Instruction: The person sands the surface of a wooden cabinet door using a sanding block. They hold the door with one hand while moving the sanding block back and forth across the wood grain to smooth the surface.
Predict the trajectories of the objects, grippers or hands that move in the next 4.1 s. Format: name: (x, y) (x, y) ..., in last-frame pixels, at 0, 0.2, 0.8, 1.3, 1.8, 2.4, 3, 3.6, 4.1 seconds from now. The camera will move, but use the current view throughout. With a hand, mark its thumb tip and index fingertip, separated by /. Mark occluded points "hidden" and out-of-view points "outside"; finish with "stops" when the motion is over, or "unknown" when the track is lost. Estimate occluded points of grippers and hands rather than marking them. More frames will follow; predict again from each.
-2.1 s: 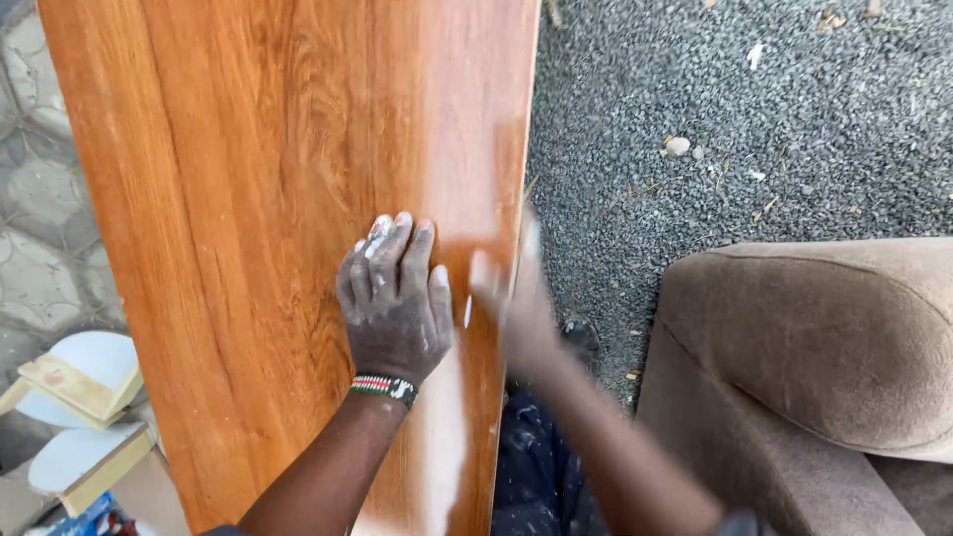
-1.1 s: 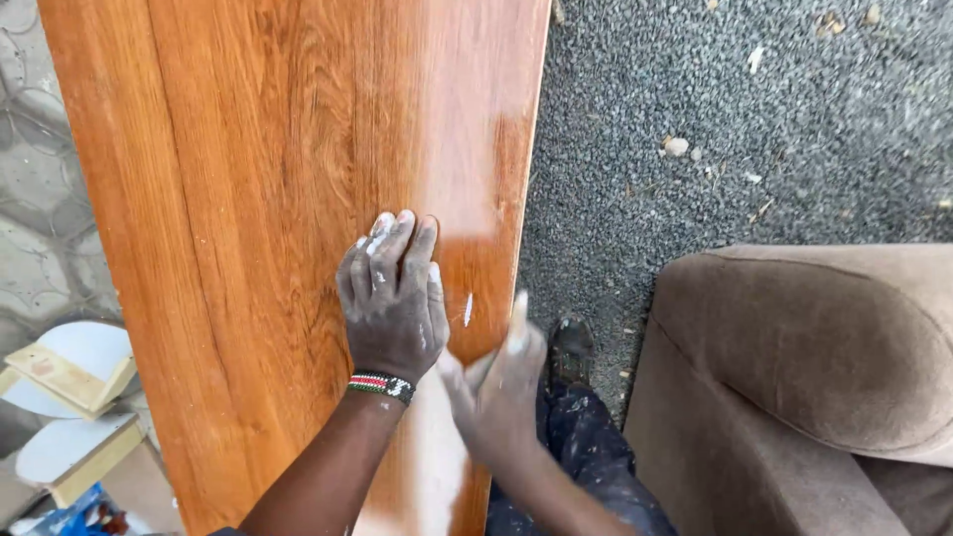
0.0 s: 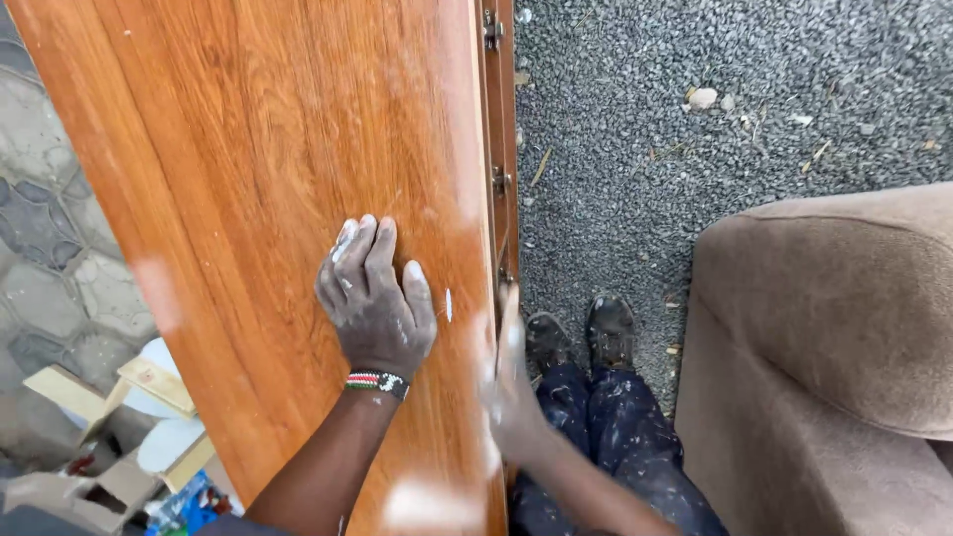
folded grey and teal sandpaper: hidden hidden hidden (519, 509) (504, 397) (505, 307) (482, 283) hidden hidden
left hand: (407, 268)/(384, 228) (409, 269)/(384, 230) (410, 267)/(385, 227) (407, 276)/(377, 248) (431, 410)/(424, 416) (434, 414)/(410, 465) (431, 408)/(404, 460) (431, 411)/(408, 464) (434, 399)/(422, 409)
right hand: (482, 356)/(511, 284) (481, 104)/(484, 49) (457, 130)/(483, 58) (511, 445)/(518, 390) (508, 374)/(524, 324) (463, 322)/(502, 280) (453, 301)/(479, 253) (454, 301)/(478, 253) (464, 426)/(506, 355)

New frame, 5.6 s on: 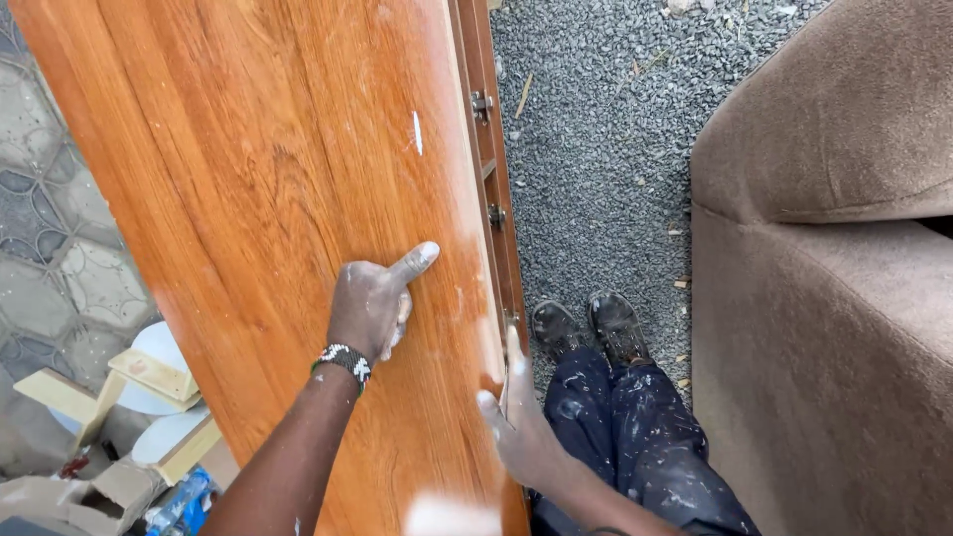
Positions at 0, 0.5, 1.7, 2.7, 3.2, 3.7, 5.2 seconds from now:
folded grey and teal sandpaper: (503, 390) hidden hidden (503, 315) hidden hidden (527, 482)
left hand: (435, 245)/(396, 321) (436, 245)/(395, 325) (438, 244)/(403, 328) (421, 264)/(415, 294) (437, 269)/(414, 334) (460, 377)/(479, 364) (484, 411)/(479, 479)
right hand: (479, 375)/(506, 315) (472, 352)/(504, 291) (470, 304)/(475, 287) (482, 296)/(476, 285) (468, 407)/(483, 372) (492, 459)/(510, 426) (504, 496)/(510, 440)

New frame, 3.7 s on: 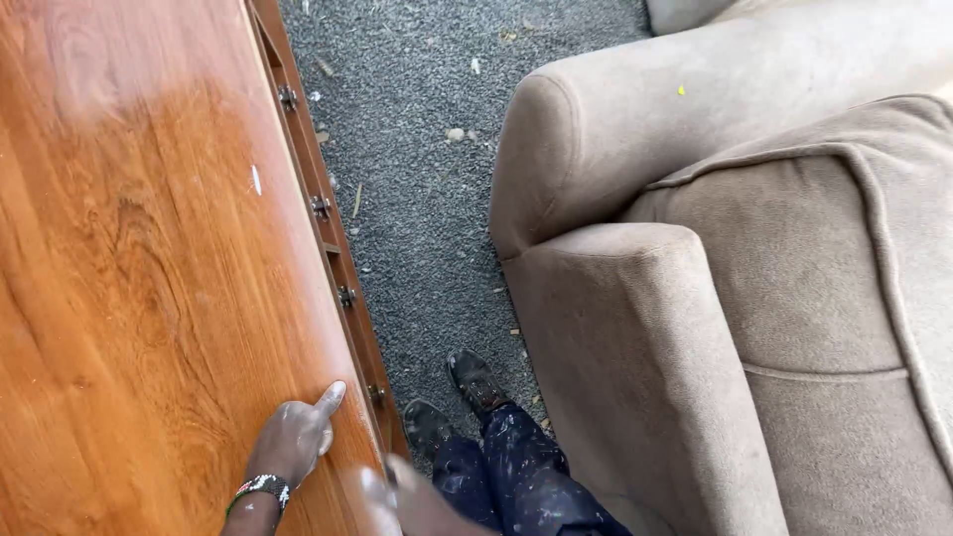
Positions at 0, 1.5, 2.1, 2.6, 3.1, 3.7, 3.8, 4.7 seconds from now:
folded grey and teal sandpaper: hidden (403, 493) (389, 506) (367, 425) (347, 351) (338, 312) (337, 313) (376, 511)
left hand: (326, 417)/(344, 403) (348, 416)/(353, 494) (336, 454)/(333, 415) (304, 426)/(299, 453) (304, 417)/(271, 437) (306, 418)/(272, 439) (307, 419)/(273, 439) (297, 419)/(268, 435)
right hand: (359, 448)/(378, 440) (381, 505)/(383, 462) (372, 510)/(390, 455) (352, 441)/(376, 391) (333, 366)/(354, 324) (309, 312)/(337, 298) (309, 325)/(340, 309) (345, 499)/(393, 432)

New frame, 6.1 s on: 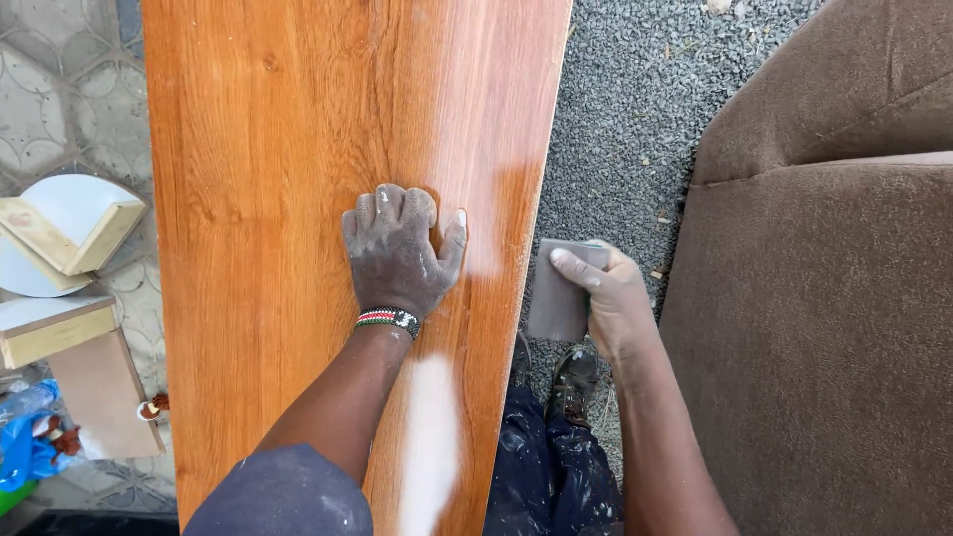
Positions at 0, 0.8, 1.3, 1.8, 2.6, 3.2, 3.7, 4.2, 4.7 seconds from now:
folded grey and teal sandpaper: (563, 292) hidden hidden hidden (559, 224) (529, 291) (522, 319) (512, 376) (520, 367)
left hand: (462, 215)/(426, 226) (453, 206)/(424, 218) (449, 205)/(423, 220) (444, 210)/(423, 230) stops
right hand: (556, 253)/(567, 252) (501, 248)/(560, 224) (496, 297)/(554, 260) (520, 253)/(561, 209) (531, 201)/(553, 198) (514, 297)/(525, 267) (510, 322)/(525, 298) (505, 351)/(514, 340) (501, 314)/(520, 316)

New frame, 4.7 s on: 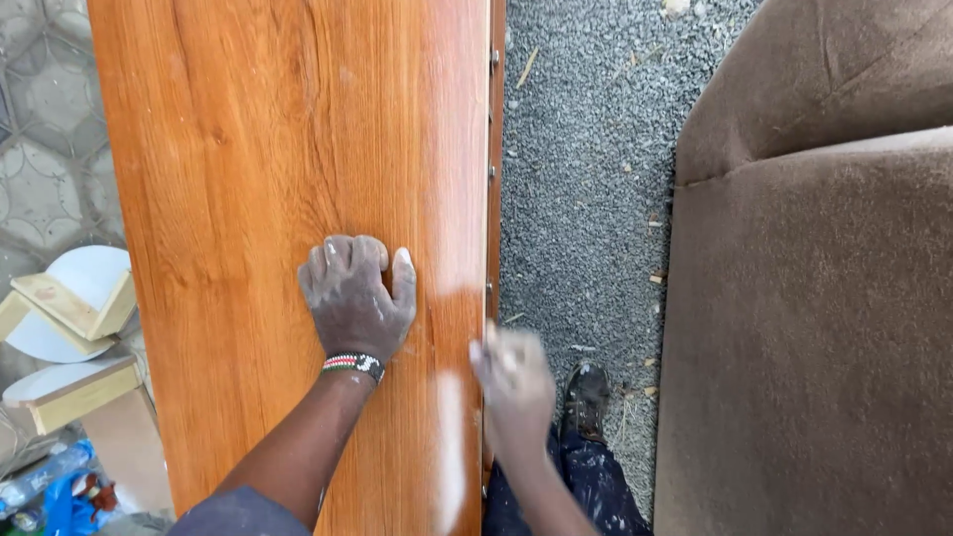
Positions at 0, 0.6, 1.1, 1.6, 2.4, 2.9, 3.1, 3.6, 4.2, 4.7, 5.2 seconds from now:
folded grey and teal sandpaper: (495, 402) (503, 389) (503, 427) (509, 425) (507, 378) (504, 344) (502, 369) (496, 332) (495, 381) (496, 251) (495, 294)
left hand: (399, 258)/(378, 278) (395, 259)/(375, 278) (422, 284)/(388, 260) (424, 287)/(388, 251) (426, 290)/(387, 253) (429, 287)/(385, 250) (430, 288)/(385, 251) (428, 285)/(387, 251) (424, 289)/(386, 253) (424, 287)/(385, 253) (417, 286)/(384, 250)
right hand: (472, 350)/(492, 349) (516, 347)/(481, 331) (486, 400)/(482, 374) (487, 392)/(490, 358) (492, 348)/(487, 325) (494, 297)/(482, 285) (497, 328)/(487, 312) (486, 296)/(473, 275) (490, 350)/(474, 352) (492, 230)/(474, 246) (489, 277)/(481, 289)

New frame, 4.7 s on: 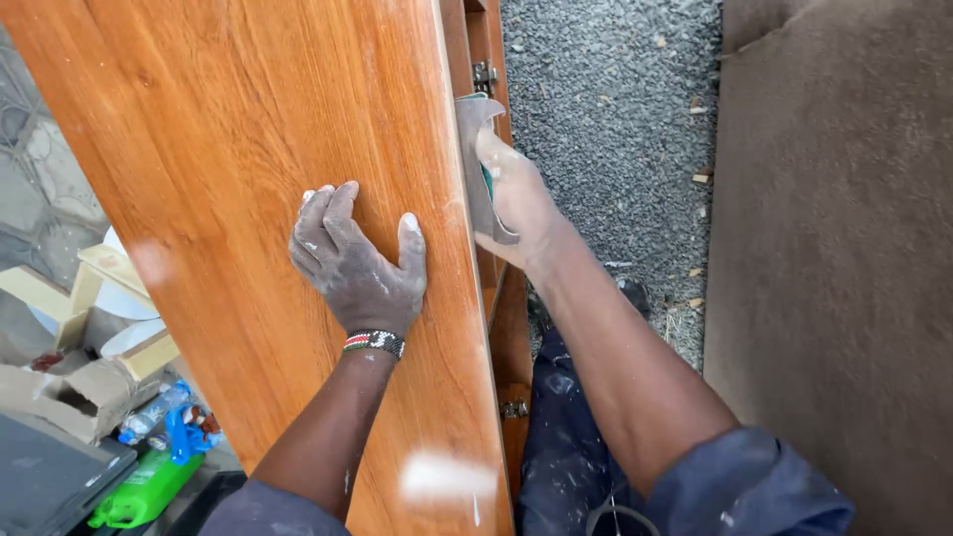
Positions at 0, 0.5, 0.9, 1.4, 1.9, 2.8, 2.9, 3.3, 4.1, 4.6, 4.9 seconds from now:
folded grey and teal sandpaper: (481, 167) (489, 216) (491, 244) (487, 172) (487, 182) (491, 248) (487, 174) (482, 197) (495, 218) (496, 259) (486, 131)
left hand: (406, 218)/(353, 185) (399, 217)/(352, 182) (399, 123)/(359, 104) outside outside outside outside outside outside outside outside
right hand: (467, 143)/(461, 164) (474, 199)/(477, 212) (464, 201)/(466, 233) (469, 148)/(464, 180) (463, 141)/(462, 177) (466, 193)/(465, 217) (462, 130)/(459, 164) (461, 158)/(459, 168) (467, 183)/(462, 198) (483, 192)/(448, 218) (477, 50)/(426, 96)

